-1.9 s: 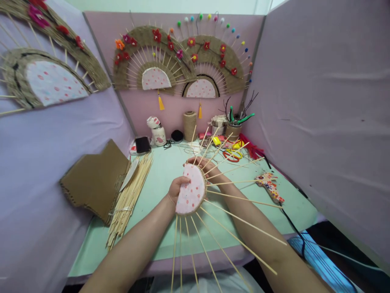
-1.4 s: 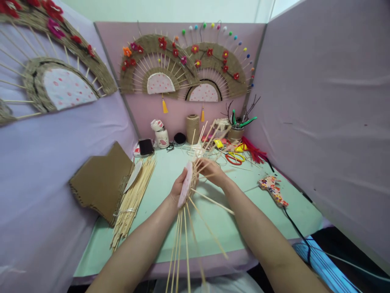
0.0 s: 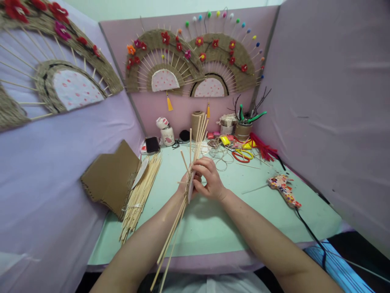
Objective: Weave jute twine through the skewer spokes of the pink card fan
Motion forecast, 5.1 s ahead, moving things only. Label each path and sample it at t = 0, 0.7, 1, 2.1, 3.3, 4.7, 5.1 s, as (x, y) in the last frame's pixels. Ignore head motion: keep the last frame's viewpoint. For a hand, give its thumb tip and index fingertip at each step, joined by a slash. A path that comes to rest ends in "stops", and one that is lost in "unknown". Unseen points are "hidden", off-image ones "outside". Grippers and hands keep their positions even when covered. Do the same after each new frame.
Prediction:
pink card fan with skewer spokes: (190, 186) (193, 182) (192, 184) (194, 186) (198, 193) (199, 196) (199, 197)
jute twine strand: (197, 168) (202, 165) (201, 165) (203, 167) (209, 164) (213, 162) (221, 157)
right hand: (195, 180)/(191, 168) (203, 175)/(201, 165) (200, 180)/(198, 169) (206, 177)/(200, 169) (205, 166)/(208, 167) (210, 162)/(212, 160) (228, 148)/(229, 150)

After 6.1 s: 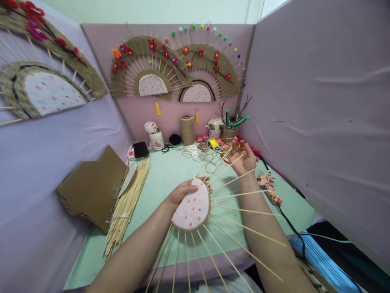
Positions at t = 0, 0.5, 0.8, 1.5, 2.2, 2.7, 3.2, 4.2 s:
pink card fan with skewer spokes: (193, 206) (194, 207) (194, 206) (193, 204) (192, 206) (187, 194) stops
jute twine strand: (229, 152) (214, 156) (198, 167) (213, 158) (224, 148) (205, 173) (196, 169) (195, 167)
left hand: (199, 189)/(207, 179) (199, 190)/(208, 180) (199, 188)/(206, 179) (197, 184)/(202, 173) (197, 185)/(201, 178) (189, 175)/(190, 165) (188, 173)/(187, 166) (188, 173)/(187, 167)
right hand: (246, 143)/(245, 142) (220, 149)/(220, 149) (195, 160)/(195, 163) (216, 150)/(217, 151) (232, 133)/(232, 136) (203, 181)/(205, 179) (197, 168)/(197, 165) (195, 168)/(195, 165)

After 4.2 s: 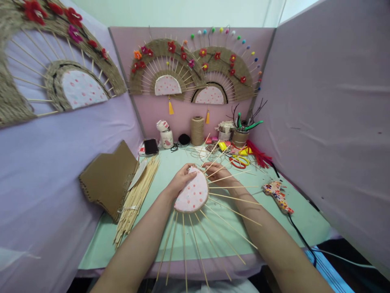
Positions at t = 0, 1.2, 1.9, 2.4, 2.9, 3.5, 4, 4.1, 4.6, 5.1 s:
pink card fan with skewer spokes: (193, 191) (195, 191) (194, 190) (194, 192) (194, 192) (194, 195) (186, 183) (184, 180) stops
jute twine strand: (204, 168) (204, 169) (205, 168) (208, 170) (210, 170) (230, 158) (224, 163) (219, 169) (210, 181) (211, 179)
left hand: (198, 173)/(196, 167) (198, 171)/(193, 164) (198, 171)/(194, 163) (198, 173)/(197, 165) (198, 172)/(197, 164) (200, 176)/(200, 168) (186, 164)/(184, 157) (182, 161)/(178, 154) (180, 161)/(177, 155) (178, 161)/(176, 155)
right hand: (205, 169)/(204, 166) (203, 172)/(200, 167) (207, 170)/(203, 167) (208, 171)/(205, 170) (213, 171)/(210, 169) (243, 147)/(242, 145) (224, 158)/(227, 162) (219, 168)/(220, 169) (213, 188)/(215, 187) (213, 182)/(217, 185)

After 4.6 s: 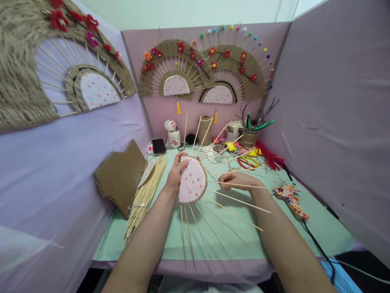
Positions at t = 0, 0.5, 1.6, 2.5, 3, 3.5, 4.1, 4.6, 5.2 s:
pink card fan with skewer spokes: (193, 180) (191, 180) (192, 183) (193, 184) (194, 185) (184, 175) (189, 179) (195, 179) (204, 179)
jute twine strand: (218, 181) (220, 179) (237, 159) (239, 159) (243, 159) (207, 186) (208, 178) (209, 173) (216, 169)
left hand: (188, 161)/(185, 154) (187, 160)/(184, 154) (193, 164)/(189, 159) (195, 165)/(191, 160) (196, 165)/(193, 161) (178, 156)/(177, 151) (184, 159)/(184, 151) (191, 164)/(190, 162) (202, 171)/(202, 167)
right hand: (221, 188)/(223, 188) (221, 183)/(226, 186) (247, 151)/(243, 151) (258, 149)/(253, 152) (264, 148)/(258, 155) (208, 186)/(218, 194) (210, 171)/(212, 169) (205, 173)/(204, 170) (211, 168)/(208, 164)

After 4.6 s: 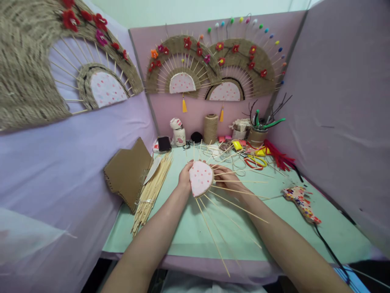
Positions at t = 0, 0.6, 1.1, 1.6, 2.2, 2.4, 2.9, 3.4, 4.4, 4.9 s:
pink card fan with skewer spokes: (200, 177) (209, 177) (209, 177) (209, 180) (206, 180) (203, 177) (206, 179) (206, 181) (196, 173) (199, 174)
jute twine strand: (214, 172) (221, 168) (221, 167) (221, 168) (222, 170) (234, 165) (251, 156) (253, 158) (220, 184) (216, 172)
left hand: (196, 163)/(196, 160) (207, 169)/(207, 165) (206, 169)/(206, 165) (205, 173)/(207, 159) (203, 171)/(205, 157) (200, 169)/(203, 157) (204, 171)/(209, 162) (204, 171)/(208, 162) (191, 163)/(195, 157) (194, 164)/(197, 156)
right hand: (210, 171)/(209, 168) (217, 166)/(213, 163) (218, 166)/(216, 167) (219, 168)/(222, 173) (223, 167)/(231, 172) (242, 156)/(245, 164) (273, 147)/(268, 145) (274, 146)/(269, 146) (224, 191)/(226, 193) (222, 182)/(213, 171)

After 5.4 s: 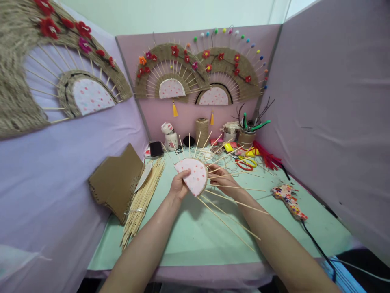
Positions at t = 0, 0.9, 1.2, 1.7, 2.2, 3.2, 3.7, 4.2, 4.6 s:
pink card fan with skewer spokes: (193, 176) (195, 177) (192, 176) (187, 174) (185, 174) (185, 174) (186, 175) stops
jute twine strand: (209, 168) (210, 168) (209, 168) (209, 172) (211, 172) (235, 159) (235, 159) (239, 157) (241, 158)
right hand: (206, 177)/(203, 167) (209, 176)/(205, 167) (212, 172)/(208, 169) (211, 173)/(210, 173) (213, 173)/(211, 174) (247, 153)/(244, 152) (247, 154)/(245, 152) (260, 153)/(253, 150) (262, 154)/(258, 153)

